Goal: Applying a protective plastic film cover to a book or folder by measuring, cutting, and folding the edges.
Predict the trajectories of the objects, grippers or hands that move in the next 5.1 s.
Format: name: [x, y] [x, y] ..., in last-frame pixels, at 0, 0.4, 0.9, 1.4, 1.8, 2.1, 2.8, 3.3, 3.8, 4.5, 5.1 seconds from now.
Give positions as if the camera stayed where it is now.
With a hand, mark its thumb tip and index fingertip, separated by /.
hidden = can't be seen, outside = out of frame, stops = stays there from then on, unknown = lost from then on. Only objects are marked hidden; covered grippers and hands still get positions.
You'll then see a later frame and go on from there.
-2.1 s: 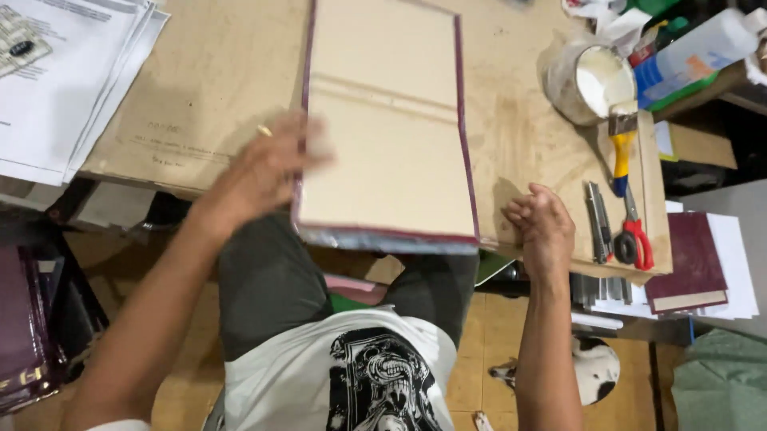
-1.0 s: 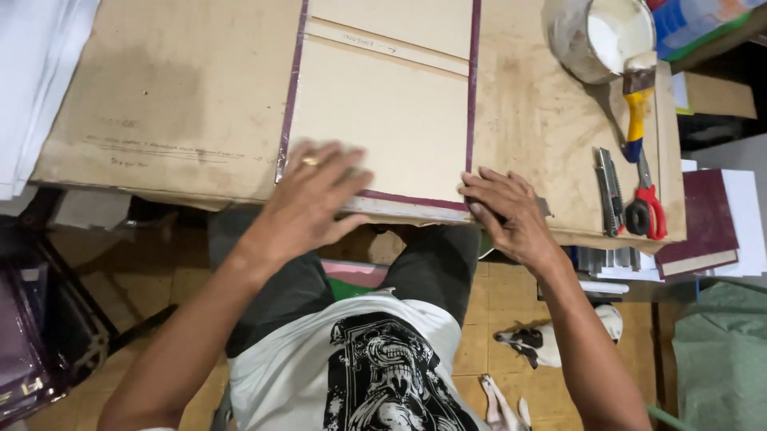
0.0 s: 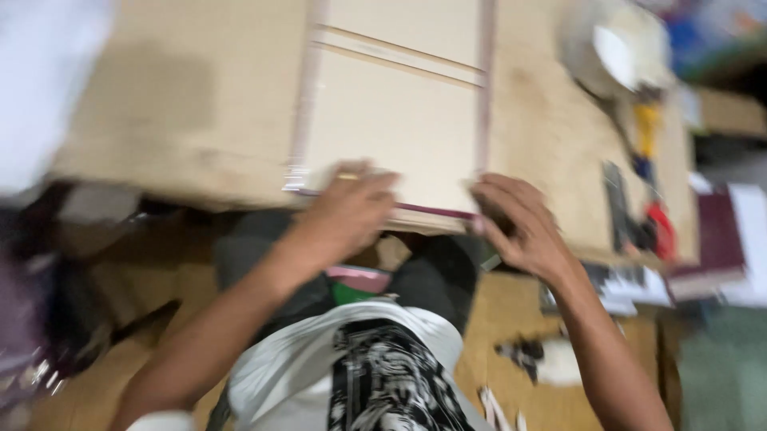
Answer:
maroon hardcover book case with gold lettering: [399, 72] [400, 70] [396, 70] [400, 69] [402, 65] [402, 69] [409, 60] stops
left hand: [386, 217]/[391, 209] [354, 182]/[366, 168] [286, 188]/[293, 194] [280, 196]/[303, 196] [303, 198]/[299, 185] [315, 182]/[323, 144] [402, 187]/[398, 135] [413, 202]/[396, 132] [414, 200]/[397, 131] [431, 195]/[406, 127] [420, 179]/[407, 133]
right hand: [474, 221]/[470, 189] [457, 220]/[468, 168] [461, 219]/[464, 172] [461, 220]/[464, 171] [461, 211]/[462, 172] [471, 202]/[461, 174] [407, 220]/[403, 154] [417, 183]/[398, 154] [418, 182]/[400, 154] [465, 187]/[451, 158] [438, 208]/[446, 159]

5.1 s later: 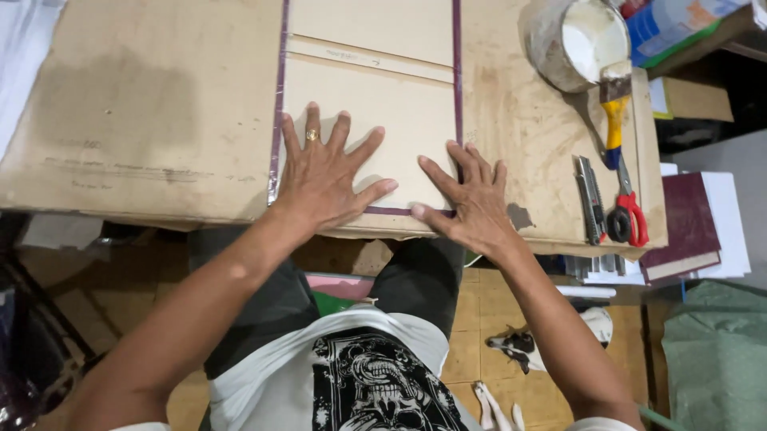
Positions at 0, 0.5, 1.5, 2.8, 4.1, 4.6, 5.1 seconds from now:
maroon hardcover book case with gold lettering: [370, 67] [361, 67] [358, 55] [367, 130] [335, 165] [386, 82] [378, 83]
left hand: [390, 184]/[375, 137] [301, 198]/[303, 142] [341, 202]/[309, 109] [218, 158]/[223, 143] [208, 127]/[254, 147] [236, 130]/[142, 64] [320, 29]/[310, 38]
right hand: [413, 211]/[418, 161] [366, 205]/[375, 147] [384, 179]/[392, 136] [468, 191]/[453, 218] [440, 211]/[462, 182] [512, 119]/[507, 104] [460, 73]/[461, 79]

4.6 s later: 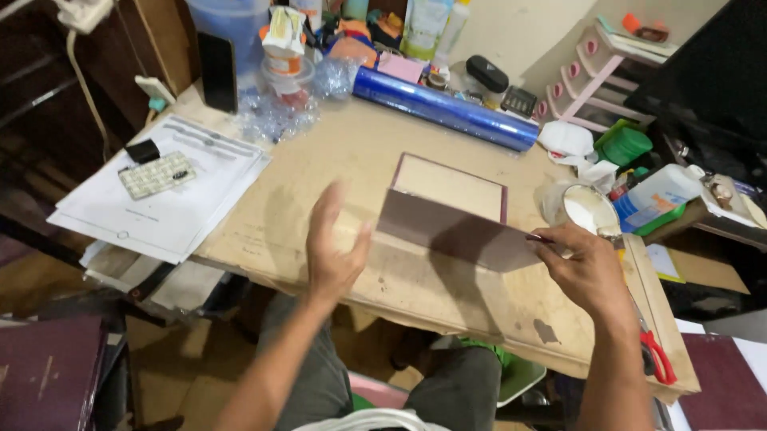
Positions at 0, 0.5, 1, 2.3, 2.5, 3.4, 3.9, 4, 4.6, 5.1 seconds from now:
maroon hardcover book case with gold lettering: [453, 215] [449, 215] [451, 228] [431, 268] [435, 272] [363, 269] [404, 283] [405, 284] [433, 236] [432, 231]
left hand: [373, 226]/[345, 189] [422, 185]/[415, 188] [400, 163]/[397, 184] [379, 200]/[385, 222] [343, 230]/[354, 218] [295, 266]/[296, 265] [338, 376]/[345, 362] [301, 344]/[311, 333] [355, 270]/[355, 255] [370, 277]/[368, 252]
right hand: [533, 243]/[530, 235] [499, 215]/[499, 220] [501, 208]/[498, 207] [479, 230]/[474, 230] [487, 244]/[482, 244] [514, 317]/[503, 301] [444, 377]/[432, 395] [440, 379]/[429, 380] [506, 297]/[512, 291] [515, 305]/[512, 298]

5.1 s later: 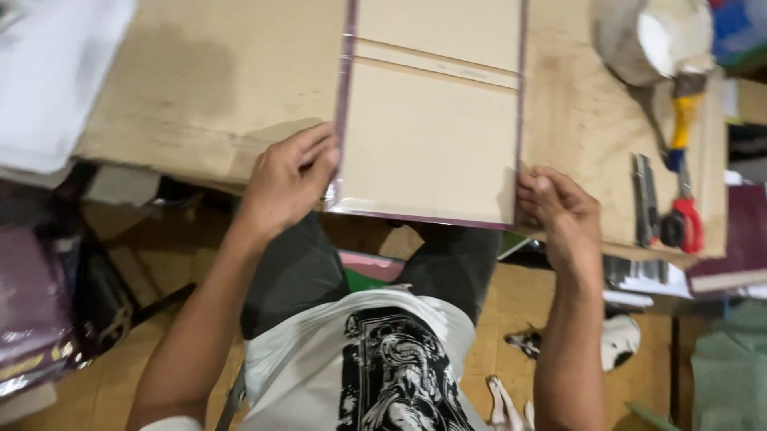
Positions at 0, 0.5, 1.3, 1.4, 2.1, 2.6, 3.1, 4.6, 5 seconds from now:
maroon hardcover book case with gold lettering: [431, 78] [439, 86] [444, 139] [442, 128] [388, 174] [411, 145] [419, 150] [416, 164] [418, 170]
left hand: [341, 160]/[335, 120] [349, 209]/[363, 188] outside/[337, 11] [257, 35]/[269, 22] [328, 132]/[336, 133] [345, 80]/[359, 73] [325, 88]/[338, 82] [327, 84]/[335, 51] [337, 103]/[347, 60]
right hand: [540, 180]/[536, 169] [518, 234]/[521, 218] [603, 97]/[586, 104] [602, 112]/[585, 119] [521, 234]/[513, 230] [488, 158]/[492, 144] [494, 159]/[497, 153] [519, 152]/[519, 131] [517, 152]/[516, 134]

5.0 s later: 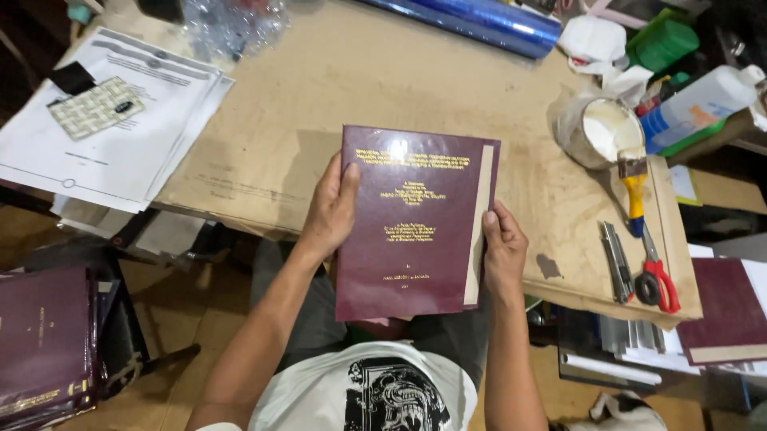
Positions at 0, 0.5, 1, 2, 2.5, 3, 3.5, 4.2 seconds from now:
maroon hardcover book case with gold lettering: [415, 223] [407, 232] [413, 249] [331, 228] [428, 219] [409, 227] [175, 244] outside
left hand: [356, 166]/[364, 140] [354, 185]/[365, 151] [353, 191]/[369, 157] [220, 270]/[210, 304] [259, 315]/[265, 322] [261, 343]/[278, 334] [93, 327]/[96, 314] [65, 245]/[13, 221]
right hand: [496, 214]/[494, 201] [513, 198]/[521, 178] [496, 180]/[500, 183] [414, 232]/[402, 207] [460, 231]/[466, 212] [445, 229]/[452, 232] [409, 225]/[401, 210] [510, 200]/[510, 196]

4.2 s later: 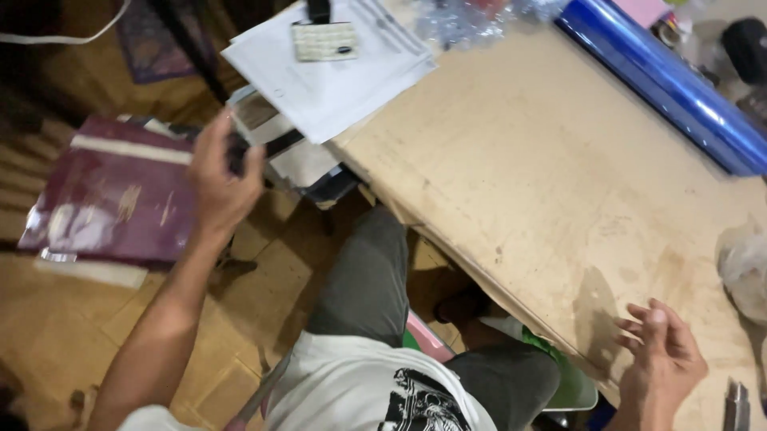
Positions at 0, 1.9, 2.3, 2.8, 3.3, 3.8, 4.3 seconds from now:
maroon hardcover book case with loose plastic film: hidden outside outside outside outside [654, 299] [605, 247]
right hand: [653, 307]/[648, 302] outside outside unknown

